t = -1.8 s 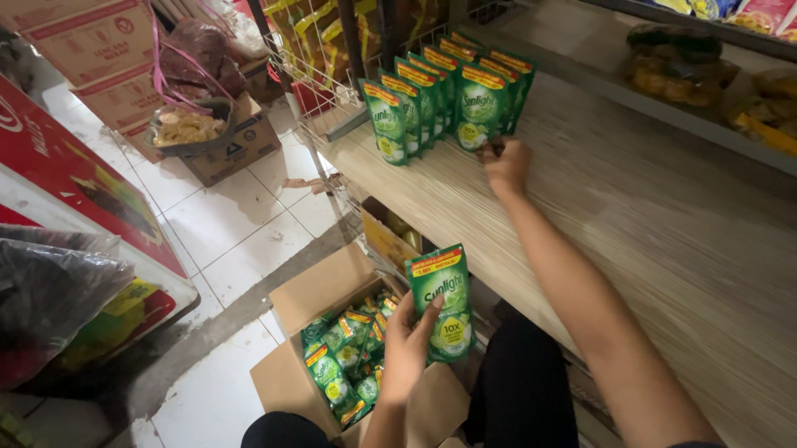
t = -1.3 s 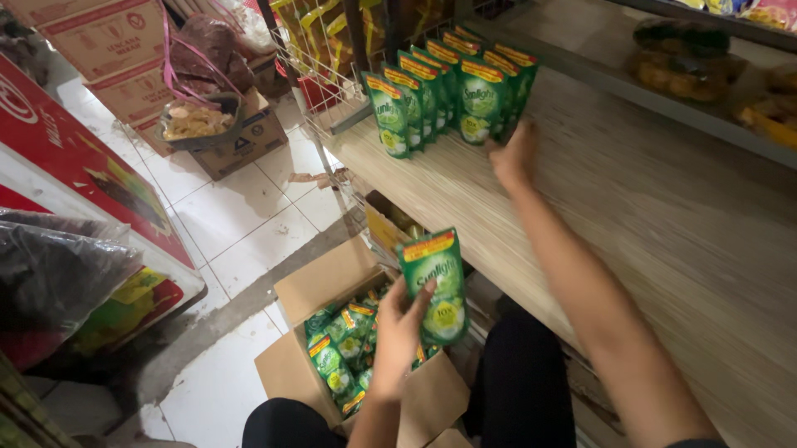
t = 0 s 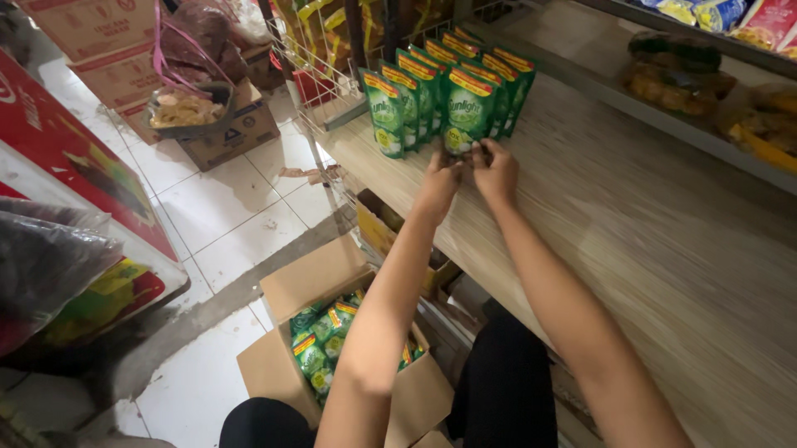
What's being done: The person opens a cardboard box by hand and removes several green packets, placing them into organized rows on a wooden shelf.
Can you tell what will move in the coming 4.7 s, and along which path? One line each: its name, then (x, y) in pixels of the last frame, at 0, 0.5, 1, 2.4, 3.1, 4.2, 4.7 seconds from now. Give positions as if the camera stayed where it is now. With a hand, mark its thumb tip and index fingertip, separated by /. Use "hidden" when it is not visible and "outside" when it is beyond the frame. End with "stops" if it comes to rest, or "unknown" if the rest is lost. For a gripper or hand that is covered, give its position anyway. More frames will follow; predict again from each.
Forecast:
green Sunlight packet: hidden hidden hidden (337, 367) (382, 351) (372, 354) (354, 378)
left hand: (461, 165)/(448, 141) (453, 169)/(445, 149) (319, 319)/(320, 304) (325, 360)/(333, 355) (373, 385)/(381, 362) (349, 394)/(348, 355) (370, 430)/(369, 383)
right hand: (474, 143)/(480, 142) (486, 142)/(496, 135) unknown

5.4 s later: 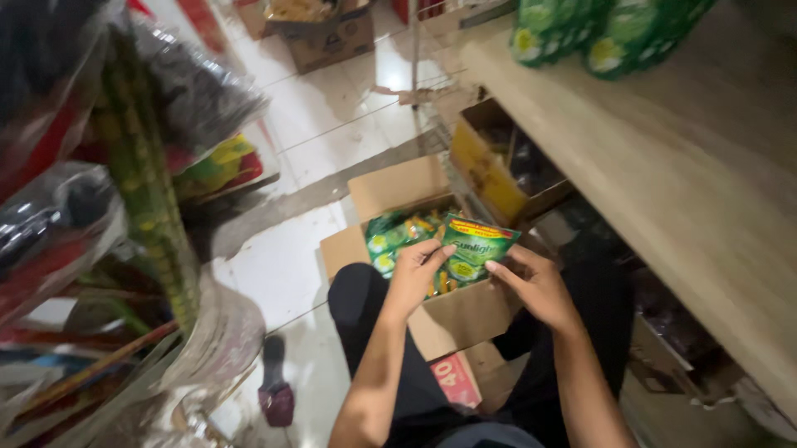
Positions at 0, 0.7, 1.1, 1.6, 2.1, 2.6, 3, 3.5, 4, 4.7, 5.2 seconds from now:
green Sunlight packet: (473, 250) (605, 55) stops
green Sunlight packet: hidden hidden hidden hidden hidden hidden hidden (362, 252) (385, 248) (496, 281) (537, 324)
green Sunlight packet: hidden hidden hidden hidden hidden hidden hidden (426, 280) (423, 291) (523, 325) (590, 337)
left hand: (452, 247)/(446, 258) (562, 97)/(564, 75) (582, 89)/(582, 65) (574, 107)/(571, 81) (426, 227)/(423, 213) (395, 264)/(396, 259) (408, 251)/(402, 239) (368, 250)/(364, 249) (377, 250)/(377, 245) (491, 272)/(496, 263) (560, 321)/(550, 301)
right hand: (492, 268)/(488, 253) (639, 56)/(636, 69) (618, 66)/(620, 73) (627, 79)/(648, 59) (447, 201)/(448, 189) (429, 296)/(439, 289) (426, 261)/(426, 255) (411, 284)/(419, 283) (439, 290)/(442, 282) (543, 300)/(540, 292) (585, 286)/(597, 271)

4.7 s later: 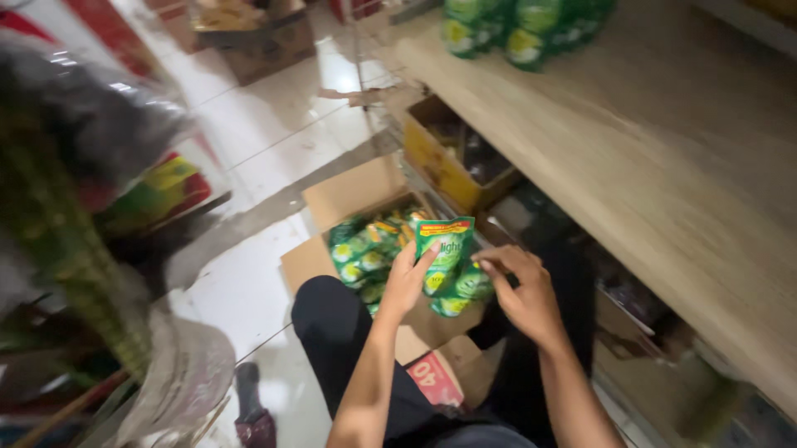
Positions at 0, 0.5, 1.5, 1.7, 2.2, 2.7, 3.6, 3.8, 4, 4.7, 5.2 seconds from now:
green Sunlight packet: (442, 254) (480, 286) (399, 214) (407, 204) (428, 194) (430, 188) (494, 31) (493, 32) (491, 36) hidden hidden
green Sunlight packet: (464, 289) (517, 286) (500, 82) (509, 22) (505, 29) (510, 17) hidden hidden hidden hidden hidden
left hand: (436, 245)/(440, 238) (499, 280)/(490, 263) (397, 187)/(396, 188) (405, 178)/(404, 179) (429, 168)/(427, 166) (430, 164)/(429, 164) (474, 88)/(464, 69) (481, 86)/(474, 67) (487, 91)/(474, 71) (360, 217)/(350, 202) (373, 248)/(372, 242)
right hand: (483, 263)/(480, 256) (511, 242)/(520, 225) (521, 98)/(517, 105) (521, 34)/(521, 37) (494, 67)/(516, 52) (487, 85)/(506, 72) (495, 70)/(504, 73) (499, 69)/(503, 71) (497, 72)/(502, 75) (450, 115)/(453, 115) (402, 277)/(403, 261)

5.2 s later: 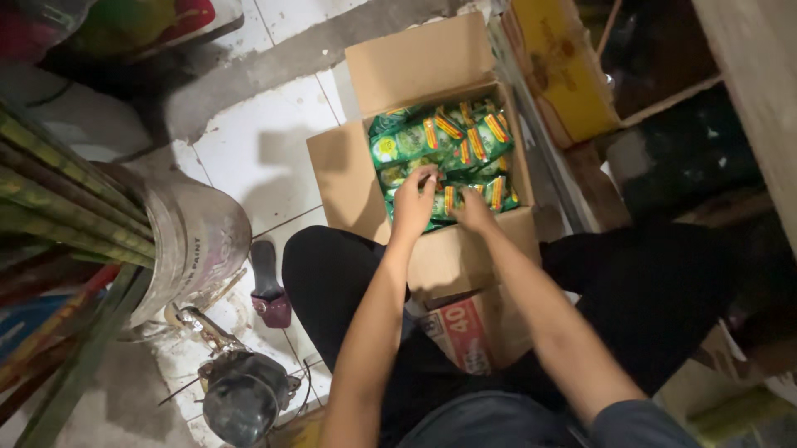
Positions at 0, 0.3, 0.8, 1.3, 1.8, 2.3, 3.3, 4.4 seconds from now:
green Sunlight packet: hidden hidden (427, 211) (406, 164) (449, 163) (501, 229) outside outside
green Sunlight packet: hidden hidden hidden (456, 198) (483, 206) (583, 312) outside outside
left hand: (433, 178)/(433, 168) (422, 193)/(421, 179) (448, 236)/(430, 177) (425, 174)/(407, 159) (451, 169)/(449, 162) (495, 236)/(499, 216) outside outside
right hand: (451, 206)/(457, 186) (447, 211)/(454, 204) (467, 202)/(467, 195) (465, 204)/(473, 194) (482, 209)/(490, 197) (641, 311)/(645, 293) outside outside

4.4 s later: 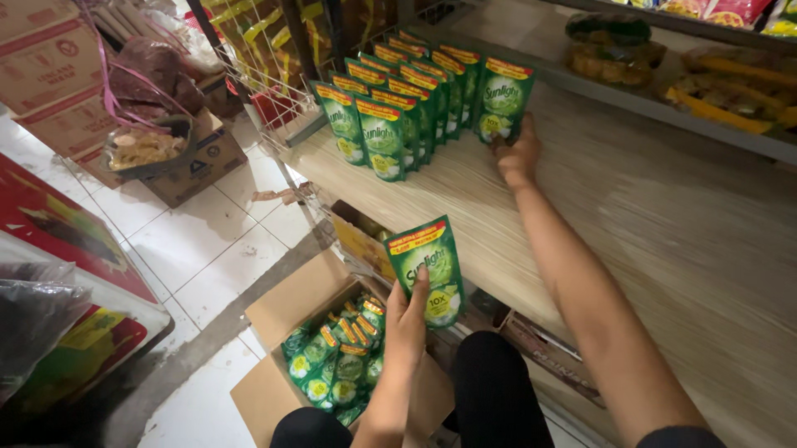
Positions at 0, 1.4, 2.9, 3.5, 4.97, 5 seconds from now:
green Sunlight packet: (427, 271) (425, 284) (359, 401) outside (406, 300) (408, 297)
green Sunlight packet: (502, 102) (517, 115) outside outside (531, 203) (527, 188)
left hand: (421, 274)/(433, 266) (419, 282)/(432, 277) (387, 419)/(372, 412) outside (400, 292)/(419, 277) (401, 288)/(420, 273)
right hand: (494, 133)/(509, 116) (502, 145)/(504, 122) (438, 436)/(438, 420) outside (535, 210)/(619, 146) (531, 197)/(610, 135)

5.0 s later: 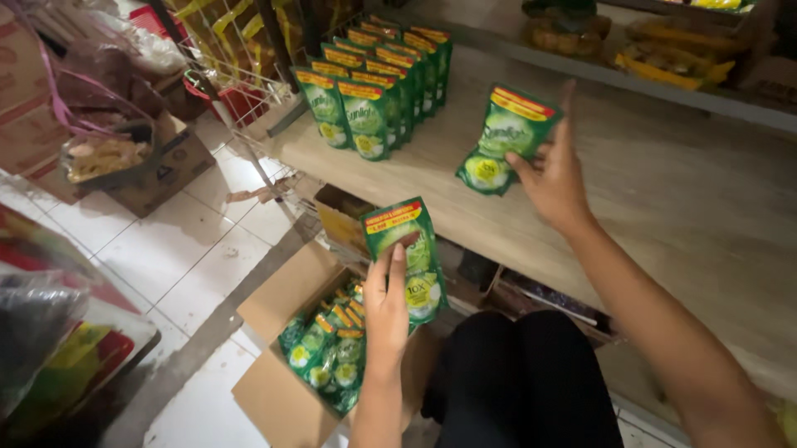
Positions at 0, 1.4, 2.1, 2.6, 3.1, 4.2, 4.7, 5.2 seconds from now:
green Sunlight packet: (406, 260) (410, 223) (408, 222) (428, 184) (472, 80) hidden hidden hidden
green Sunlight packet: (507, 141) (464, 101) (460, 69) (441, 32) (441, 32) hidden hidden hidden
left hand: (399, 252)/(414, 238) (414, 217)/(422, 205) (411, 221)/(418, 207) (425, 181)/(437, 170) (436, 162)/(439, 144) (320, 371)/(321, 360) (359, 403)/(350, 403) (351, 363)/(325, 362)
right hand: (508, 157)/(573, 91) (467, 134)/(475, 130) (464, 96)/(478, 85) (445, 190)/(437, 192) (471, 97)/(478, 100) (348, 293)/(347, 269) (375, 374)/(348, 342) (369, 367)/(361, 330)

